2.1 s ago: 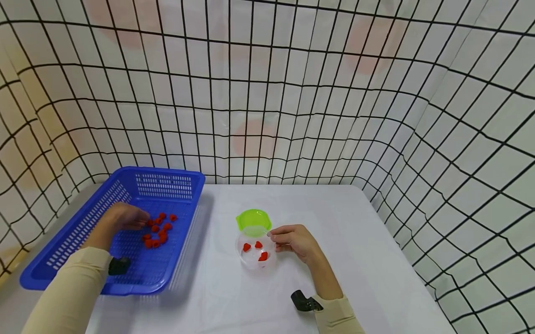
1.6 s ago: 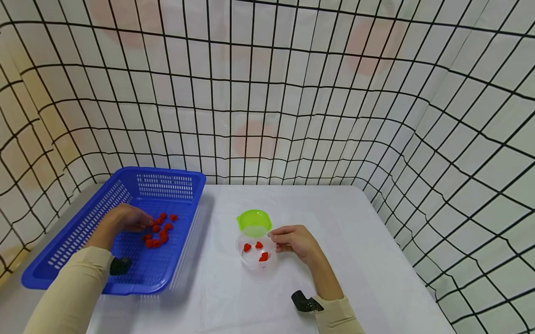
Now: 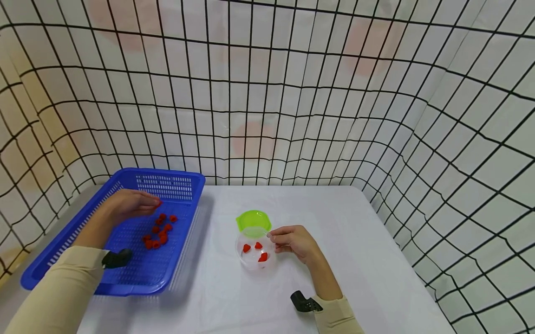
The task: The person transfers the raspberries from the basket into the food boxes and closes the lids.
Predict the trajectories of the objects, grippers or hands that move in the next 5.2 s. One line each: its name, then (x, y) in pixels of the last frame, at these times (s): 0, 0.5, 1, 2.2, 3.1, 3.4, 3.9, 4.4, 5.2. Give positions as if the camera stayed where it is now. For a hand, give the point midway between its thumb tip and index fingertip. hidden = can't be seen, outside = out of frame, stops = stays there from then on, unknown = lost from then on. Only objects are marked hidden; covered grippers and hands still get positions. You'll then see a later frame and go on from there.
red raspberry: (159, 201) (187, 196) (225, 209) (261, 236) (261, 249) stops
left hand: (163, 201) (191, 193) (229, 206) (264, 231) (262, 229) (250, 215) (214, 200) (180, 200) (162, 204)

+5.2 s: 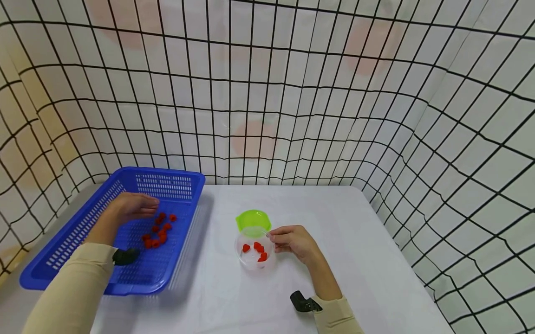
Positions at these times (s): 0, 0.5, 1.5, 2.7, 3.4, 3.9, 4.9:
red raspberry: (162, 216) (162, 216) (162, 217) (163, 201) (196, 189) (233, 211) (254, 246)
left hand: (162, 204) (162, 208) (165, 214) (168, 200) (200, 185) (237, 207) (259, 241)

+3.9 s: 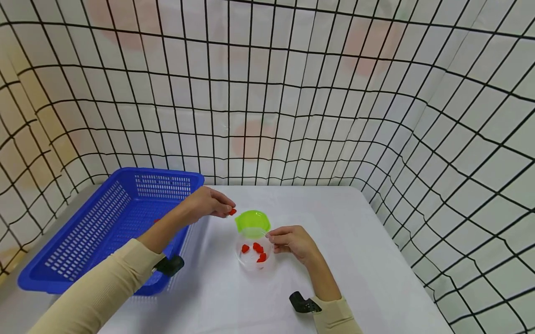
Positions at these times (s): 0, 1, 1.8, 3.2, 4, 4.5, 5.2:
red raspberry: (232, 212) (253, 246) (242, 255) stops
left hand: (236, 207) (258, 242) (258, 242) (184, 195) (159, 203) (156, 212) (161, 219)

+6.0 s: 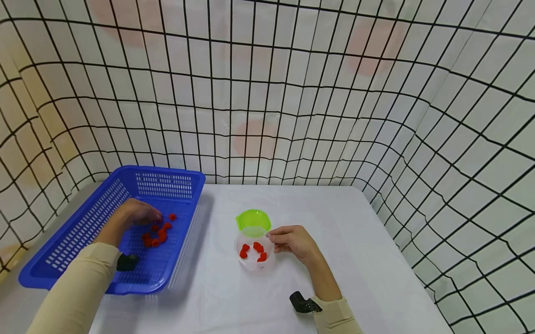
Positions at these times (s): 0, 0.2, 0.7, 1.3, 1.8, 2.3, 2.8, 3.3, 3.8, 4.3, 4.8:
red raspberry: (159, 220) (158, 217) (162, 223) (161, 225) (157, 206) (176, 188) (217, 193) (244, 220) (255, 243) (255, 250) (254, 251)
left hand: (163, 218) (162, 214) (163, 220) (165, 223) (163, 204) (181, 188) (222, 194) (248, 219) (258, 240) (259, 250) (260, 251)

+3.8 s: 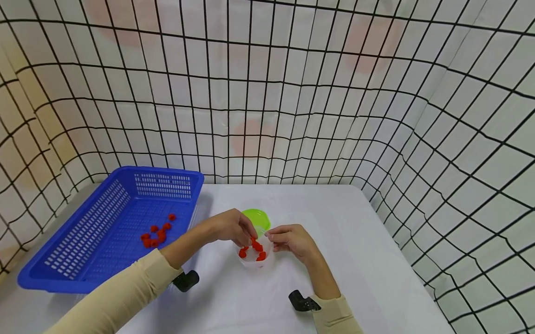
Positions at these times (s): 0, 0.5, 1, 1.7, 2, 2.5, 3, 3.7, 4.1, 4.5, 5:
left hand: (257, 240) (258, 249) (259, 250) (247, 227) (226, 205) (178, 198) (158, 211) (154, 221) (156, 224) stops

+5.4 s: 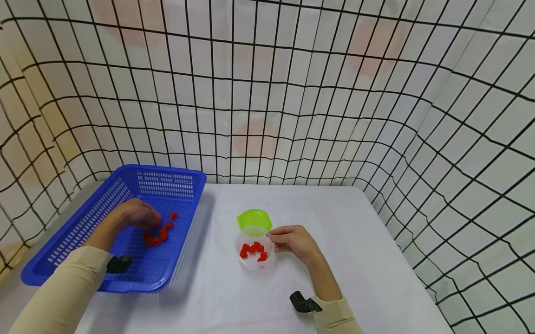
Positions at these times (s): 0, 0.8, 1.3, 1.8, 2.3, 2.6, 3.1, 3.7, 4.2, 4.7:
red raspberry: (158, 222) (169, 201) (195, 197) (231, 213) (249, 237) (252, 244) (253, 249) (246, 259) stops
left hand: (160, 222) (174, 200) (201, 197) (235, 211) (254, 234) (257, 241) (258, 244) (258, 241) (238, 210) (194, 193)

